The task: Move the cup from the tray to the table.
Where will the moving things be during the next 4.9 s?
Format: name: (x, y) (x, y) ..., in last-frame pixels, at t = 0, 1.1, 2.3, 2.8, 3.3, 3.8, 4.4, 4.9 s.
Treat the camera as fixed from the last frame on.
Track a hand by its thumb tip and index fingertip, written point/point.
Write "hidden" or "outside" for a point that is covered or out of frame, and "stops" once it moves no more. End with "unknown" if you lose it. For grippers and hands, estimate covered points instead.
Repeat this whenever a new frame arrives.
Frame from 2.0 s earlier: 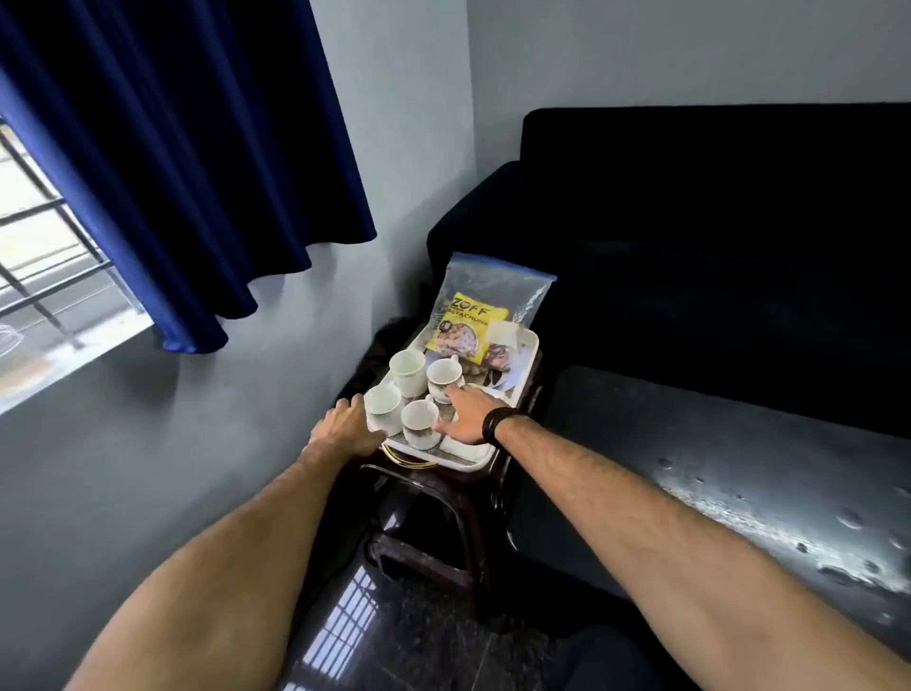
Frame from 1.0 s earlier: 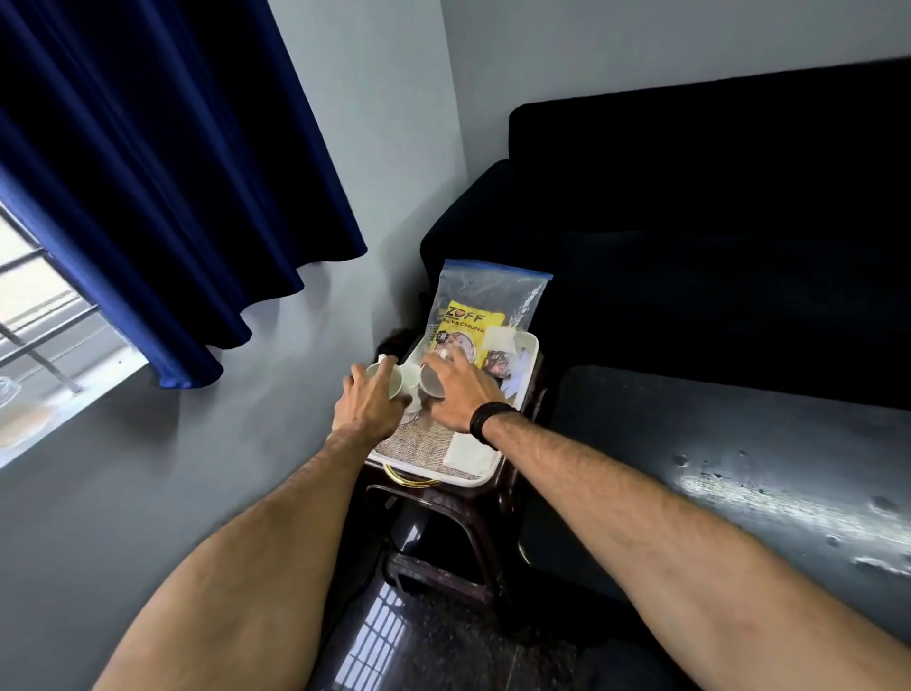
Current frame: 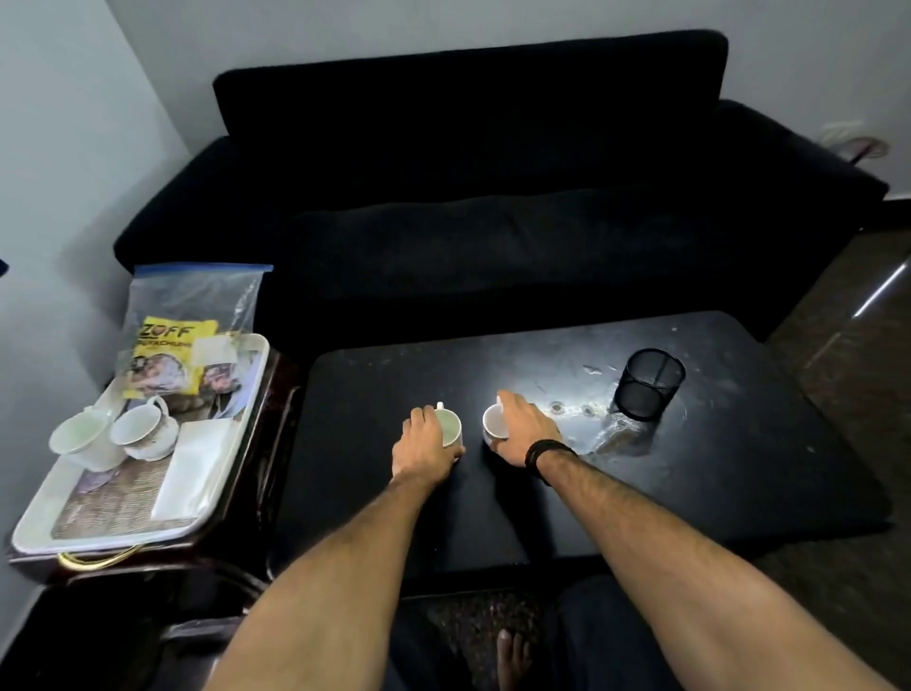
plain white mug: (87, 440) (87, 440) (94, 426) (125, 369) (379, 341) (445, 376) stops
patterned white teacup: (144, 429) (144, 429) (130, 428) (202, 328) (467, 308) (492, 373) stops
left hand: (463, 447)/(432, 415) (386, 426)/(355, 381) (113, 437)/(74, 422) (149, 381)/(99, 359) (393, 350)/(368, 338) (460, 391)/(436, 370) (452, 363)/(408, 350) (227, 425)/(202, 414)
right hand: (489, 438)/(502, 403) (443, 372)/(464, 339) (119, 451)/(120, 409) (186, 358)/(191, 311) (453, 326)/(475, 283) (480, 384)/(490, 364) (471, 363)/(495, 327) (301, 397)/(308, 365)

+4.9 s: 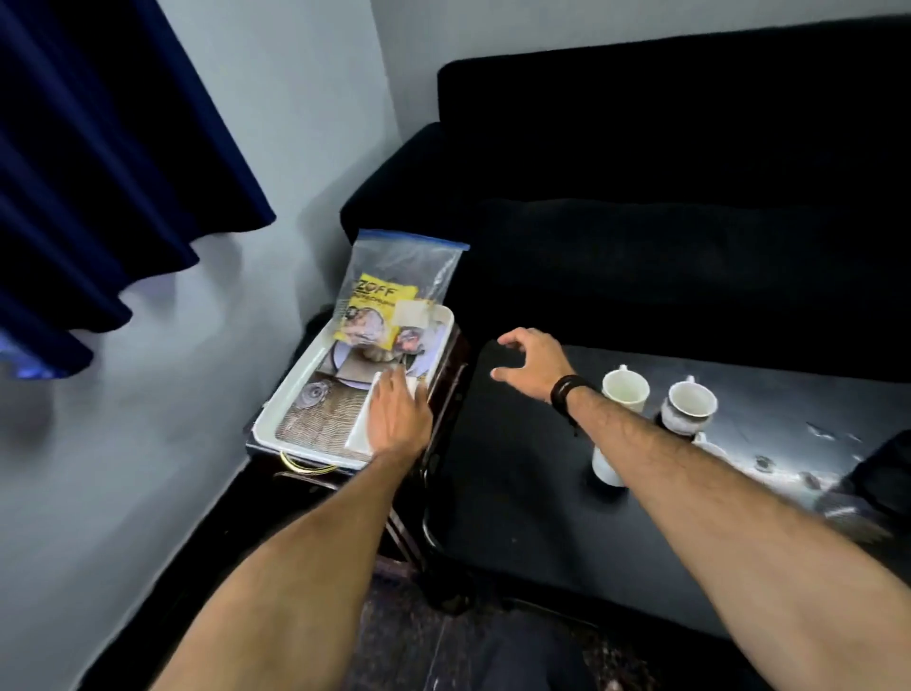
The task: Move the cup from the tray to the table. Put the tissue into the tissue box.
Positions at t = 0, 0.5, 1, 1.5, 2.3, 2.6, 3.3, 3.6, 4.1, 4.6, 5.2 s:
folded white tissue: (363, 425) (383, 410) (379, 402) (603, 355) (823, 538) (822, 537) (884, 557) outside outside outside outside
folded white tissue: (363, 425) (381, 410) (374, 402) (601, 357) (899, 561) outside outside outside outside outside (845, 544)
left hand: (420, 384)/(401, 369) (348, 419)/(325, 415) (349, 418)/(326, 414) (495, 408)/(465, 381) (791, 576)/(742, 516) (782, 558)/(754, 509) (777, 555)/(752, 509) (773, 553)/(750, 509) stops
right hand: (490, 376)/(499, 346) (384, 400)/(404, 374) (378, 387)/(400, 374) (624, 345)/(639, 328) (869, 541)/(868, 514) (862, 522)/(865, 517) outside outside outside outside (824, 523)/(856, 527)

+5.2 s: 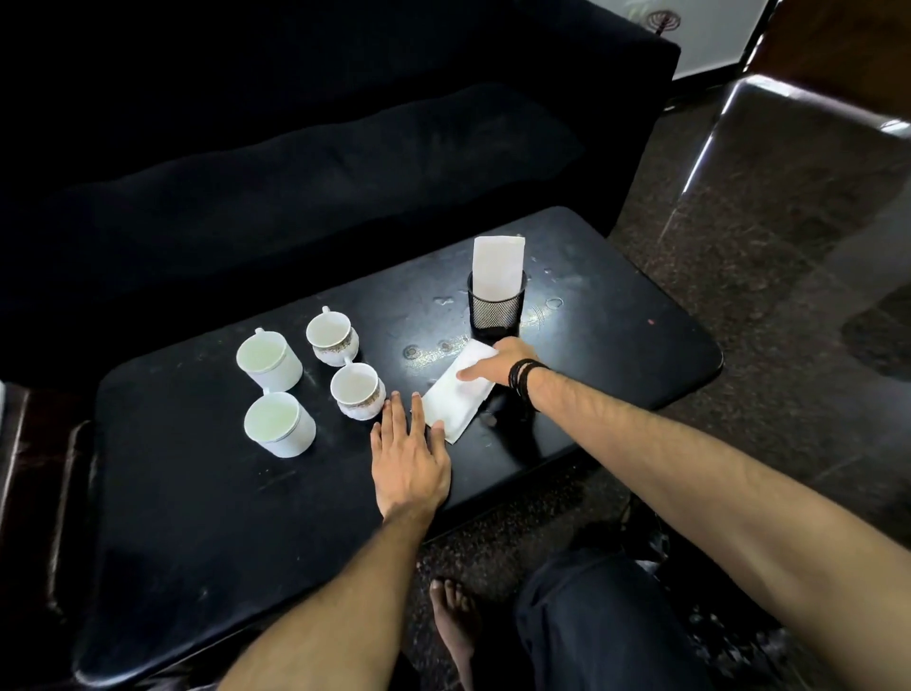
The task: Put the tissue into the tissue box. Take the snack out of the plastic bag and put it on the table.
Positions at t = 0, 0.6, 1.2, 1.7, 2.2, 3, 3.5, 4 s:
folded white tissue: (460, 389) (504, 236) (493, 258) (489, 269) stops
left hand: (433, 425)/(410, 397) (436, 423)/(406, 398) (436, 423)/(407, 399) (436, 423)/(407, 398) (438, 423)/(407, 397) (168, 407)/(99, 365) outside outside
right hand: (457, 377)/(483, 363) (513, 225)/(523, 220) (495, 255)/(494, 241) (486, 277)/(493, 235) (475, 282)/(497, 223) (218, 362)/(232, 288) outside outside

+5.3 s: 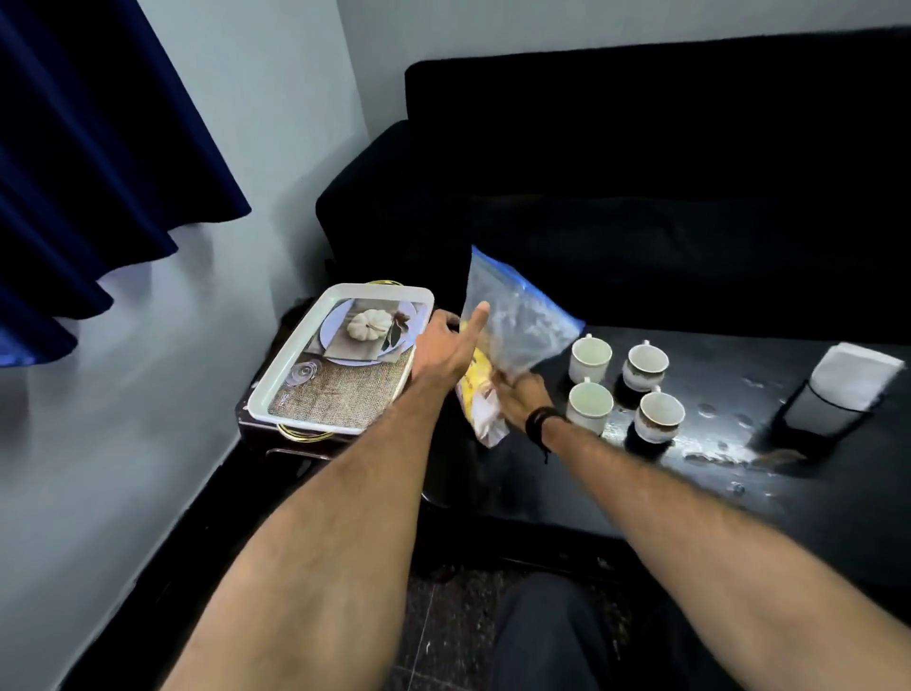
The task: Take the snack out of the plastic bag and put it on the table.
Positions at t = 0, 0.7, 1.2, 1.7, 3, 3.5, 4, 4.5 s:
clear zip plastic bag: (508, 338) (467, 396) (495, 380) (498, 380) (500, 376) (502, 376) (483, 361) (486, 365)
yellow ZOFF snack packet: (478, 388) (463, 423) (484, 412) (485, 411) (482, 399) (482, 396) (468, 383) (469, 383)
left hand: (485, 305)/(461, 326) (469, 336)/(471, 358) (509, 320)/(523, 341) (514, 343)/(521, 365) (481, 357)/(473, 383) (502, 325)/(484, 348) (433, 312)/(422, 325) (441, 312)/(430, 286)
right hand: (492, 375)/(499, 388) (509, 345)/(500, 342) (509, 341)/(517, 337) (529, 341)/(527, 347) (550, 338)/(550, 329) (499, 320)/(516, 318) (525, 312)/(545, 320) (542, 320)/(551, 288)

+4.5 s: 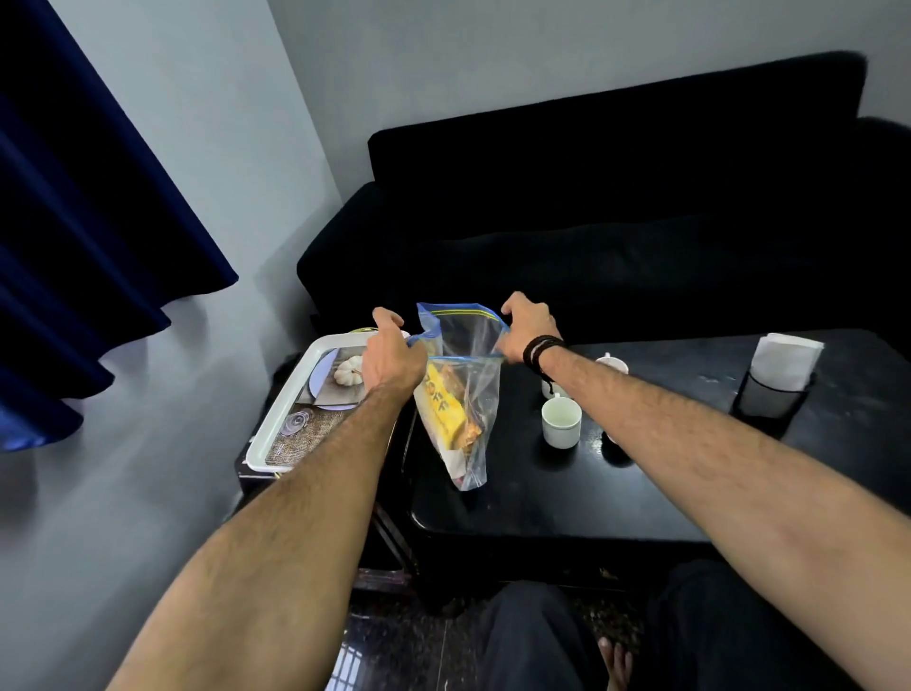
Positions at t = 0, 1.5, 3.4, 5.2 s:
yellow ZOFF snack packet: (443, 409) (474, 328) (522, 389) (522, 389)
orange and purple snack packet: hidden hidden (457, 420) (520, 451)
left hand: (410, 349)/(398, 328) (454, 454)/(439, 444) (449, 470)/(440, 459) (446, 471)/(437, 454)
right hand: (501, 346)/(505, 317) (489, 311)/(497, 314) (463, 391)/(465, 385) (481, 382)/(467, 388)

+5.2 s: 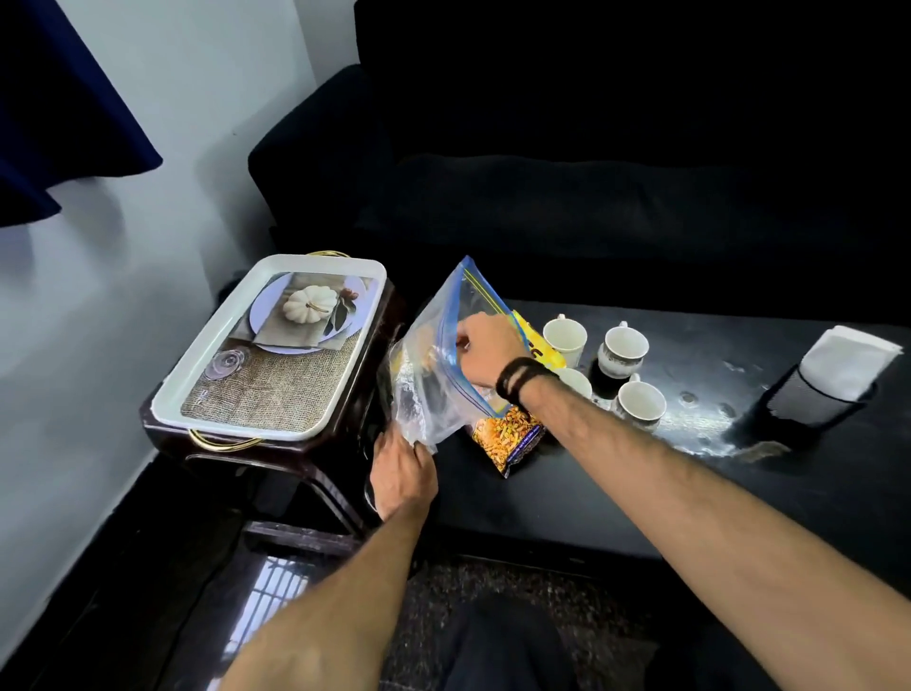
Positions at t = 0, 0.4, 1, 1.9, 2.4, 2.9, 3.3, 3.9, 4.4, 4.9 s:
clear zip plastic bag: (444, 363) (442, 358) (435, 357) (450, 362) (427, 385) (524, 287) (647, 238) (796, 234) outside outside
green snack packet: hidden hidden (538, 223) (468, 318) stops
left hand: (413, 446)/(404, 422) (418, 446)/(410, 425) (412, 444)/(411, 440) (414, 442)/(413, 431) (420, 450)/(410, 435) (508, 308)/(492, 284) (662, 306)/(627, 257) (763, 247)/(777, 227) outside outside
right hand: (471, 345)/(452, 350) (435, 342)/(442, 342) (543, 236)/(550, 238) (487, 253)/(484, 281) (470, 376)/(439, 338) (539, 280)/(523, 288) (651, 231)/(662, 208) (736, 308)/(836, 148) outside outside

